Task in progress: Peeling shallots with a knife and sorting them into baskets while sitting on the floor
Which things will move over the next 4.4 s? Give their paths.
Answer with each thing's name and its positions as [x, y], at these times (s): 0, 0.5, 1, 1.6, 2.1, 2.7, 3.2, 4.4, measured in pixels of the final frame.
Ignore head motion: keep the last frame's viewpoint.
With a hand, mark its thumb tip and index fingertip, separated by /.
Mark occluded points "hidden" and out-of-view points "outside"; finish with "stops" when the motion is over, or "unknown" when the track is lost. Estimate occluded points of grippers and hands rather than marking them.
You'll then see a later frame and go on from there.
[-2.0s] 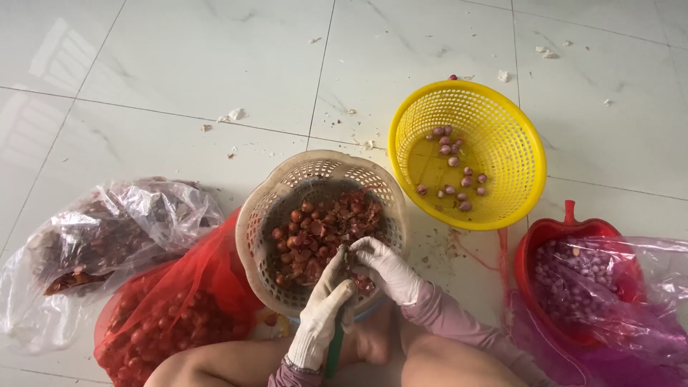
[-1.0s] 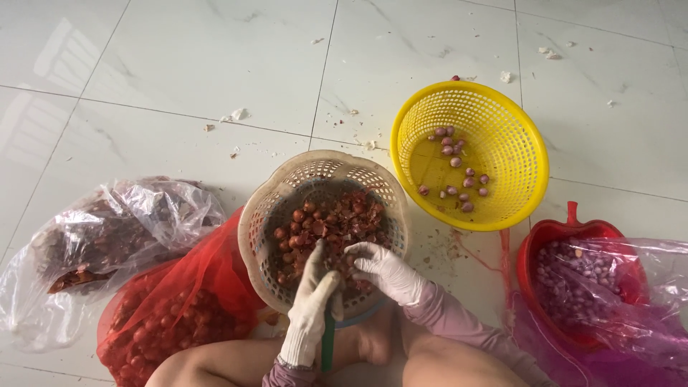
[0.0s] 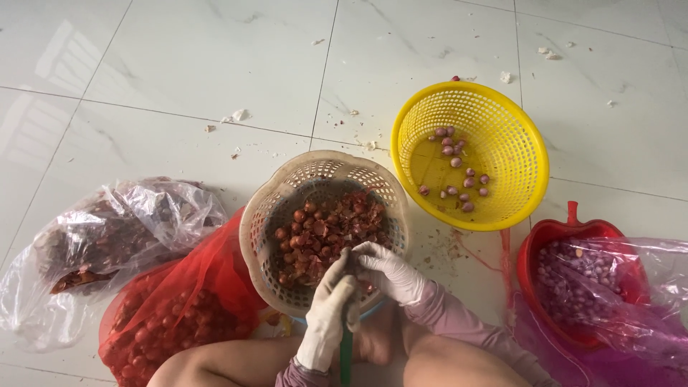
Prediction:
green-handled knife: [347, 320] [344, 322] [343, 320] [328, 309] [332, 314] [329, 310] [341, 318] [346, 317]
small shallot: [355, 260] [357, 258] [351, 258] [355, 256] [356, 255] [403, 213] [447, 173] [447, 173]
left hand: [350, 281]/[347, 251] [356, 290]/[348, 251] [342, 280]/[339, 250] [319, 271]/[303, 245] [332, 274]/[324, 246] [328, 269]/[321, 244] [350, 281]/[344, 252] [353, 279]/[347, 257]
right hand: [361, 260]/[355, 252] [363, 258]/[358, 250] [357, 260]/[348, 243] [357, 264]/[350, 245] [365, 253]/[352, 237] [369, 259]/[359, 253] [359, 262]/[353, 248] [359, 263]/[357, 253]

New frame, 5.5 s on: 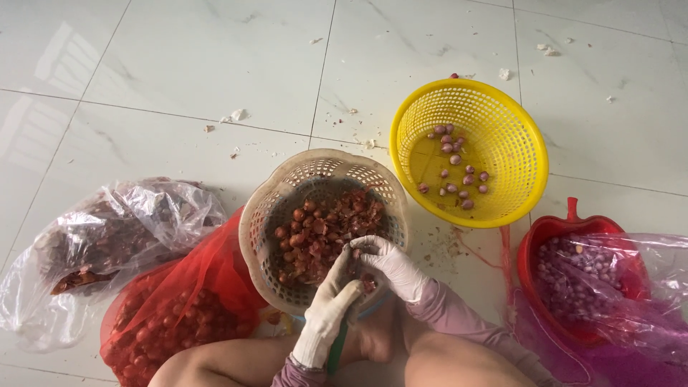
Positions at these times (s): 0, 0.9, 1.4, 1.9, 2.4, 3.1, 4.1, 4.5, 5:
green-handled knife: [344, 317] [349, 315] [344, 317] [343, 319] [341, 318] [340, 320] [326, 308] [327, 308] [332, 312]
small shallot: [356, 254] [359, 258] [358, 257] [354, 255] [356, 255] [359, 254] [441, 162] stops
left hand: [357, 285]/[347, 251] [359, 284]/[352, 255] [357, 284]/[346, 254] [348, 279]/[341, 250] [340, 276]/[336, 247] [337, 278]/[336, 250] [316, 268]/[303, 241] [319, 268]/[308, 244] [324, 272]/[316, 248]
right hand: [360, 258]/[354, 243] [364, 258]/[358, 249] [361, 257]/[356, 248] [361, 259]/[353, 245] [358, 257]/[351, 239] [360, 257]/[351, 241] [378, 246]/[364, 234] [367, 251]/[359, 240] [359, 253]/[359, 243]

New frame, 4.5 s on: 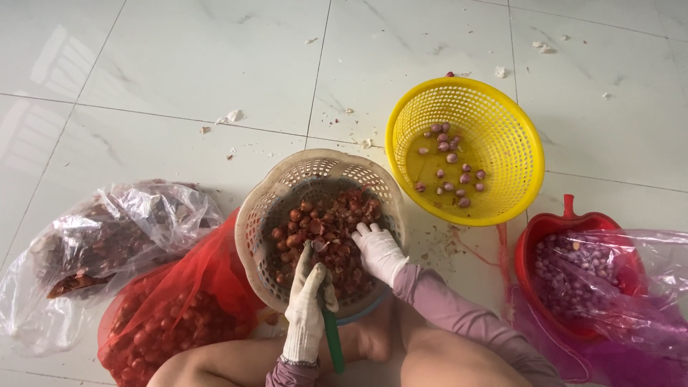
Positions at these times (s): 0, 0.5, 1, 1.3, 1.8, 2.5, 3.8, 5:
green-handled knife: [326, 307] [331, 312] [338, 319] [340, 320] [340, 314] [344, 312] [337, 320] [339, 320]
small shallot: [363, 232] [363, 243] [358, 255] [357, 257] [352, 259] [357, 259] [351, 260] [349, 264]
left hand: [318, 267]/[306, 243] [323, 272]/[314, 248] [346, 286]/[344, 251] [350, 288]/[345, 253] [353, 282]/[342, 254] [360, 289]/[348, 255] [346, 287]/[339, 245] [333, 278]/[331, 252]
right hand: [366, 251]/[358, 239] [358, 252]/[357, 242] [360, 260]/[354, 252] [364, 258]/[361, 250] [357, 263]/[345, 248] [361, 262]/[352, 250] [357, 261]/[349, 252] [356, 267]/[343, 257]

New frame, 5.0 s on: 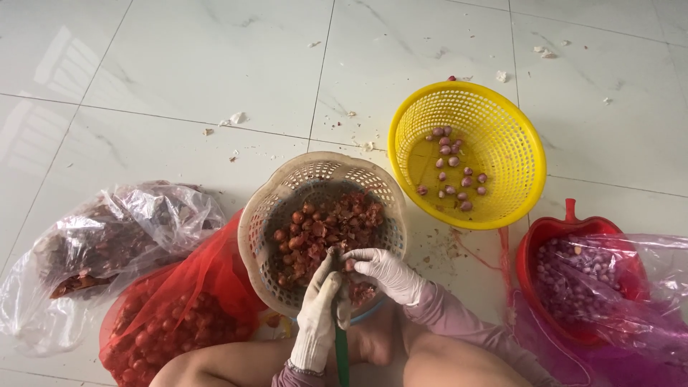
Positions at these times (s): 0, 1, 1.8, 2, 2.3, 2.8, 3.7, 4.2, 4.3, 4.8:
left hand: [334, 278]/[332, 252] [359, 292]/[349, 258] [335, 278]/[330, 248] [345, 292]/[344, 246] [332, 277]/[325, 246] [340, 284]/[346, 252] [343, 283]/[338, 250] [334, 278]/[331, 247] [329, 277]/[326, 246] [347, 291]/[347, 253]
right hand: [357, 268]/[344, 257] [359, 265]/[352, 255] [357, 268]/[349, 247] [356, 267]/[353, 256] [358, 267]/[350, 254] [356, 266]/[346, 252] [358, 266]/[353, 254] [355, 262]/[346, 242] [361, 261]/[349, 245] [357, 265]/[352, 246]

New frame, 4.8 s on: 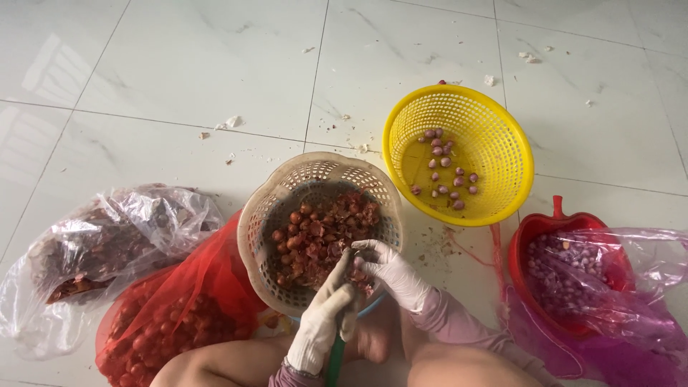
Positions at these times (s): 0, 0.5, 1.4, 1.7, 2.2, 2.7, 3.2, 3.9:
green-handled knife: [341, 322] [339, 322] [343, 323] [335, 316] [325, 304] [332, 300] [343, 307] [342, 308]
small shallot: [358, 261] [357, 257] [355, 261] [417, 190] [473, 147] stops
small shallot: hidden hidden hidden hidden hidden [360, 234] [354, 251] [351, 259]
left hand: [349, 290]/[347, 254] [344, 282]/[333, 248] [351, 288]/[345, 254] [338, 292]/[314, 246] [309, 269]/[318, 254] [311, 266]/[317, 246] [347, 282]/[342, 253] [340, 280]/[339, 258]
right hand: [359, 265]/[352, 246] [363, 260]/[353, 247] [364, 263]/[353, 252] [420, 213]/[412, 198] [382, 237]/[368, 216] [359, 243]/[354, 232] [360, 255]/[353, 243] [358, 261]/[347, 250]

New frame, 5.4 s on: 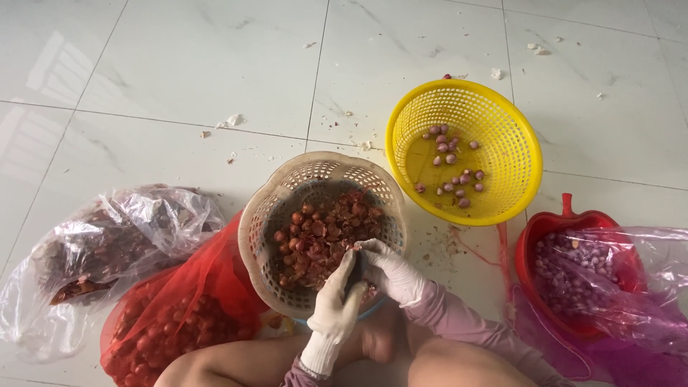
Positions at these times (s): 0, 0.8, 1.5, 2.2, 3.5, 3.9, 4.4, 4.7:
green-handled knife: [347, 304] [344, 303] [338, 310] [341, 316] [343, 318] [339, 319] [348, 315] [337, 316]
small shallot: [359, 254] [359, 256] [353, 257] [354, 257] [358, 258] [355, 258] [354, 263] [349, 269]
left hand: [362, 289]/[351, 256] [358, 285]/[345, 252] [340, 276]/[326, 246] [351, 287]/[345, 254] [353, 293]/[346, 250] [345, 286]/[340, 245] [353, 283]/[347, 258] [325, 270]/[333, 266]
right hand: [366, 254]/[359, 246] [366, 257]/[360, 246] [365, 256]/[355, 247] [360, 260]/[348, 245] [364, 262]/[354, 244] [364, 262]/[353, 247] [360, 265]/[356, 256] [357, 268]/[345, 261]

